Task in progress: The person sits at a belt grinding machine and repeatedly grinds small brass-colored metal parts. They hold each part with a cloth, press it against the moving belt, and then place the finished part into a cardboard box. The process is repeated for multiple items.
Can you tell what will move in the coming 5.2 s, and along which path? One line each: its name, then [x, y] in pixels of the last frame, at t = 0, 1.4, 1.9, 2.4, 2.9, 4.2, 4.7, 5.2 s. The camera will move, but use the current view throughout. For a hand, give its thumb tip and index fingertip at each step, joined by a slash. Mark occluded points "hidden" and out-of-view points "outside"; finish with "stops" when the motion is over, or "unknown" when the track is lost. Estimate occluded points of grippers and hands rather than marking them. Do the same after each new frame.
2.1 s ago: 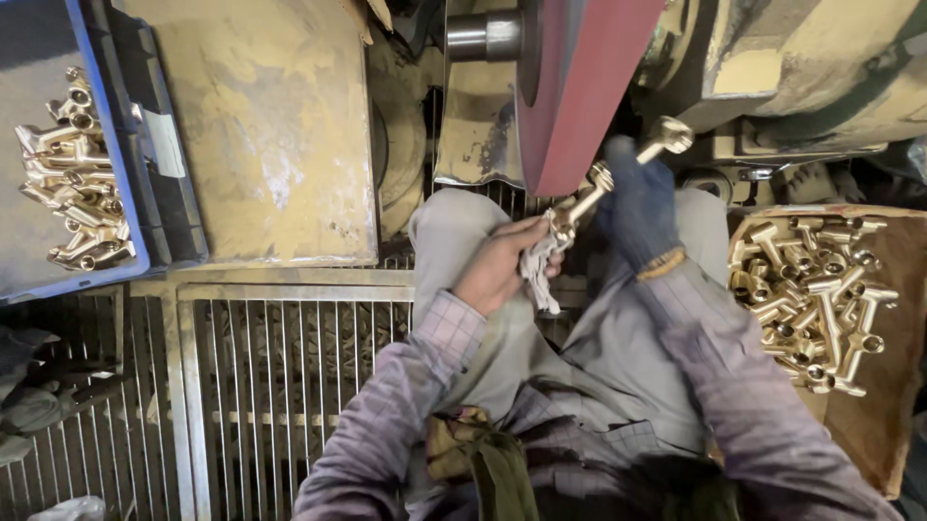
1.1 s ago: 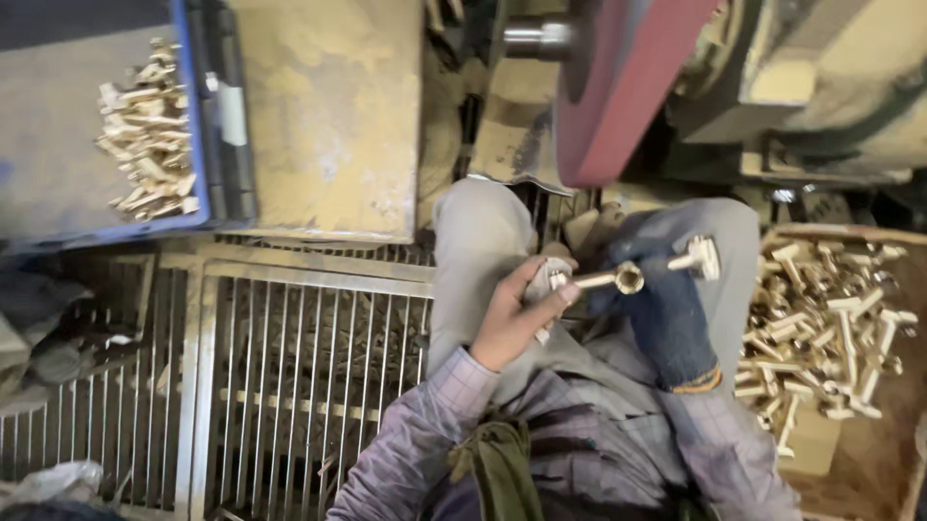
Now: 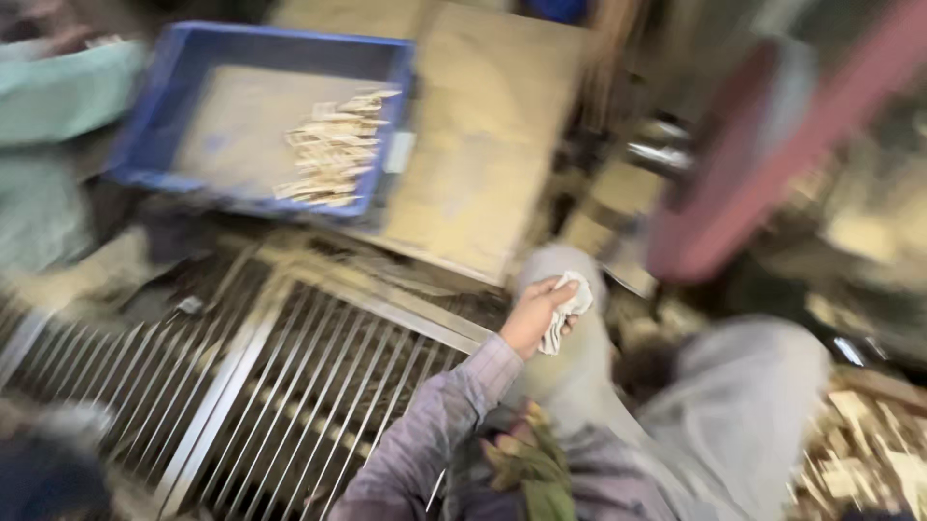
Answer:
white cloth rag: [566, 305] [672, 334] [640, 296] [611, 348] [649, 295] [634, 299] [638, 302] [638, 350]
brass T-ended pipe fitting: hidden [700, 365] [656, 329] [653, 312] [671, 310] [654, 337] [655, 338] [677, 388]
left hand: [566, 284]/[575, 289] [699, 351]/[701, 345] [662, 304]/[664, 307] [634, 301]/[640, 303] [670, 298]/[672, 301] [653, 302]/[653, 311] [658, 304]/[658, 310] [659, 363]/[661, 344]
right hand: [853, 373]/[899, 377] [670, 377]/[675, 352] [635, 338]/[639, 325] [656, 314]/[646, 300] [650, 332]/[654, 316] [642, 334]/[639, 332] [638, 336]/[640, 326] [653, 394]/[657, 372]

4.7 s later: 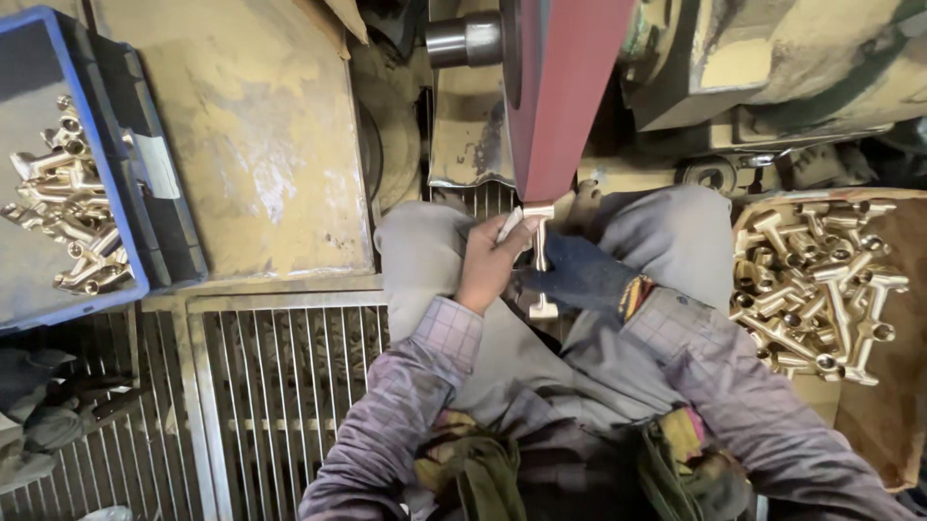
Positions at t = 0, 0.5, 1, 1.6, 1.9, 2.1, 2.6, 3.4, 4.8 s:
white cloth rag: [510, 226] [511, 305] [512, 232] [513, 228] [514, 225] [512, 234] [516, 276] [492, 279] [534, 247]
brass T-ended pipe fitting: [540, 260] [562, 334] [546, 245] [539, 237] [541, 263] [546, 243] [537, 238] [559, 272] [560, 204]
left hand: [531, 221]/[535, 225] [535, 314]/[535, 284] [537, 238]/[544, 231] [525, 212]/[533, 216] [534, 223]/[543, 226] [534, 234]/[541, 232] [521, 228]/[532, 213] [508, 274]/[517, 257] [534, 206]/[554, 212]
right hand: [519, 270]/[523, 251] [535, 357]/[538, 323] [525, 285]/[530, 252] [524, 244]/[517, 251] [527, 286]/[526, 258] [534, 272]/[535, 237] [520, 238]/[521, 254] [568, 304]/[558, 265] [569, 131]/[564, 156]

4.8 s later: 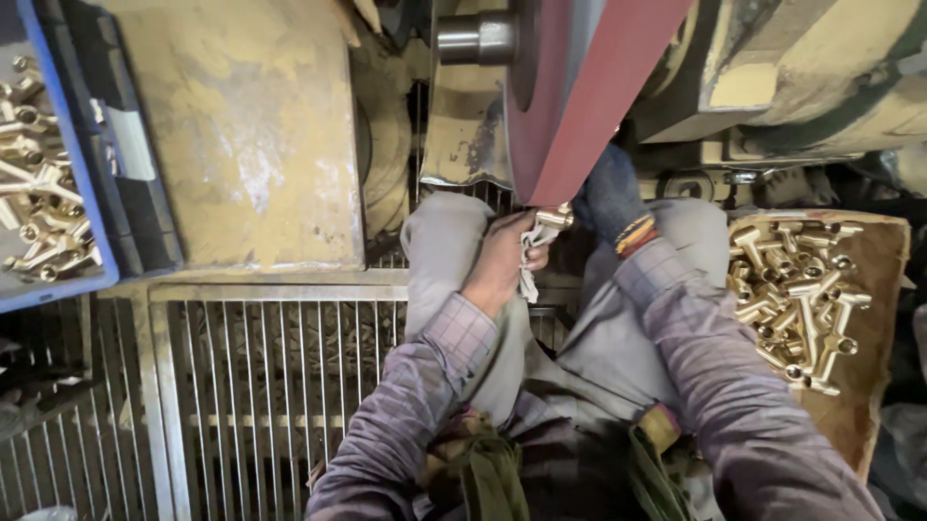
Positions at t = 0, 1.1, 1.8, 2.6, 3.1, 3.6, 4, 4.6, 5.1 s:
white cloth rag: [533, 253] [521, 300] [539, 253] [540, 316] [543, 264] [543, 280] [530, 411] [530, 337] [532, 262]
brass T-ended pipe fitting: [562, 211] [625, 299] [587, 166] [643, 294] [600, 173] [619, 220] [665, 395] [620, 265] [556, 219]
left hand: [534, 211]/[554, 218] [539, 258]/[559, 266] [534, 215]/[550, 214] [541, 279]/[568, 279] [537, 216]/[558, 217] [541, 249]/[562, 246] [566, 374]/[592, 396] [557, 301]/[567, 309] [533, 226]/[552, 225]
right hand: [576, 137]/[568, 162] [625, 281]/[612, 265] [587, 150]/[581, 129] [637, 285]/[634, 274] [588, 141]/[589, 172] [631, 204]/[614, 218] [663, 430]/[645, 365] [618, 244]/[603, 257] [570, 148]/[562, 150]

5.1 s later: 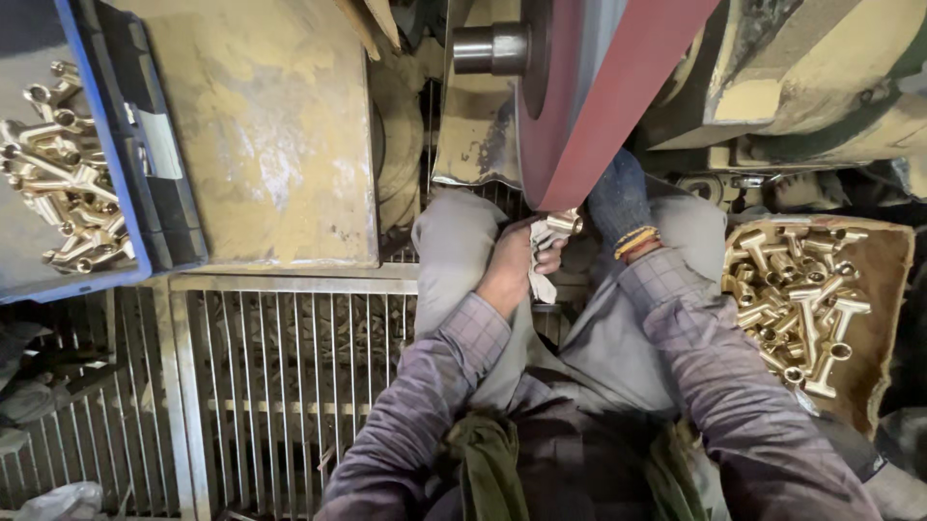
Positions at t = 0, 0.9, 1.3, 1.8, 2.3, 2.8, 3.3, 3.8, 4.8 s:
white cloth rag: [542, 260] [540, 314] [541, 277] [547, 256] [542, 278] [547, 305] [559, 260] [578, 303] [547, 269]
brass T-ended pipe fitting: [566, 219] [637, 308] [625, 278] [600, 186] [607, 293] [635, 236] [612, 168] [675, 266] [578, 272]
left hand: [544, 226]/[562, 225] [538, 286]/[561, 278] [548, 245]/[571, 244] [545, 223]/[556, 223] [550, 239]/[571, 245] [551, 266]/[574, 264] [556, 217]/[575, 221] [587, 295]/[601, 272] [573, 267]/[580, 251]
right hand: [581, 150]/[573, 151] [646, 303]/[626, 282] [617, 275]/[609, 262] [596, 178]/[595, 180] [615, 304]/[591, 280] [642, 218]/[635, 231] [606, 148]/[604, 163] [700, 272]/[664, 245] [563, 304]/[568, 265]

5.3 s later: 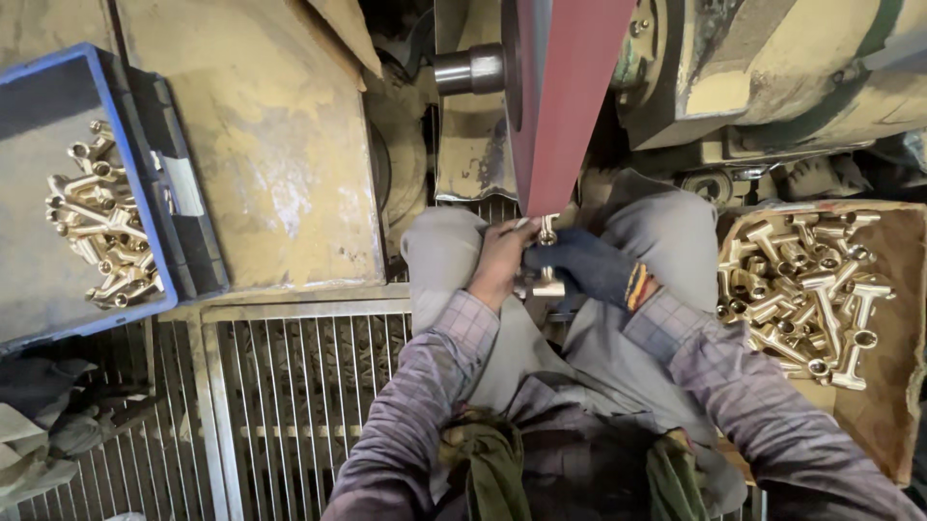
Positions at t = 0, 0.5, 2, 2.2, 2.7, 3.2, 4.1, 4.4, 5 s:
white cloth rag: [521, 227] [523, 236] [516, 248] [517, 231] [536, 293] [512, 221] [531, 289] [520, 265] [514, 283]
brass T-ended pipe fitting: [547, 253] [549, 269] [547, 251] [547, 266] [547, 253] [541, 250] [565, 300] [558, 282] [535, 251]
left hand: [536, 223]/[544, 227] [542, 230]/[551, 225] [535, 244]/[543, 232] [535, 228]/[543, 232] [531, 222]/[540, 229] [528, 215]/[535, 217] [549, 292]/[550, 265] [546, 266]/[552, 253] [521, 226]/[529, 228]
right hand: [535, 259]/[532, 267] [535, 290]/[534, 262] [535, 291]/[539, 255] [529, 284]/[523, 265] [530, 258]/[531, 273] [525, 264]/[531, 261] [542, 319]/[540, 283] [537, 307]/[538, 281] [520, 246]/[517, 257]

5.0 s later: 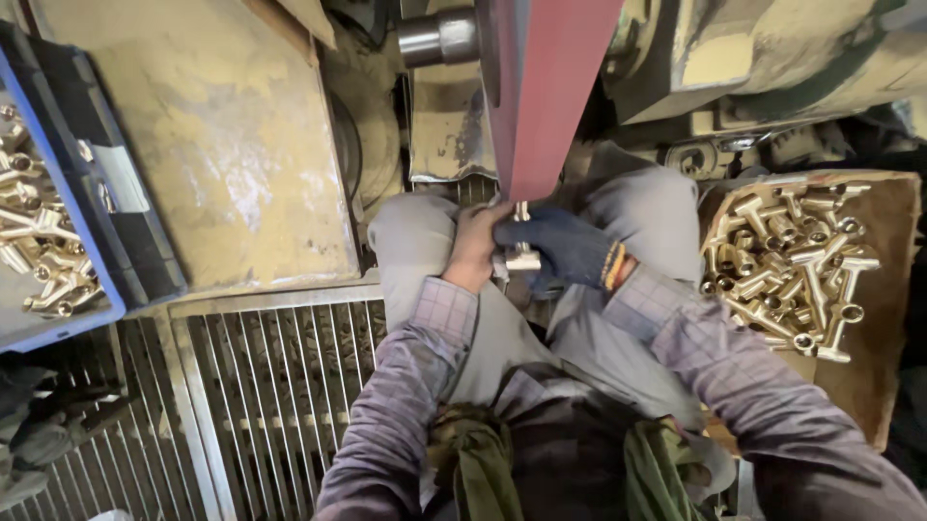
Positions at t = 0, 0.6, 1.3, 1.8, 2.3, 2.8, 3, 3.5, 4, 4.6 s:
white cloth rag: [500, 268] [500, 223] [500, 227] [506, 259] [489, 272] [524, 317] [543, 336] [520, 269] [522, 244] [523, 304]
brass T-ended pipe fitting: [521, 236] [535, 231] [533, 257] [523, 223] [546, 267] [614, 332] [632, 305] [577, 190] [543, 207] [603, 261]
left hand: [507, 207]/[515, 209] [524, 220]/[529, 213] [520, 214]/[526, 209] [505, 199]/[515, 198] [492, 264]/[502, 254] [544, 325]/[545, 319] [547, 315]/[564, 320] [526, 238]/[541, 250] [521, 205]/[539, 210] [516, 284]/[531, 267]
right hand: [506, 235]/[503, 245] [519, 266]/[527, 237] [516, 268]/[514, 235] [509, 220]/[502, 225] [544, 305]/[540, 280] [642, 370]/[621, 305] [623, 291]/[620, 289] [578, 150]/[570, 175] [550, 137]/[543, 149] [604, 252]/[591, 250]

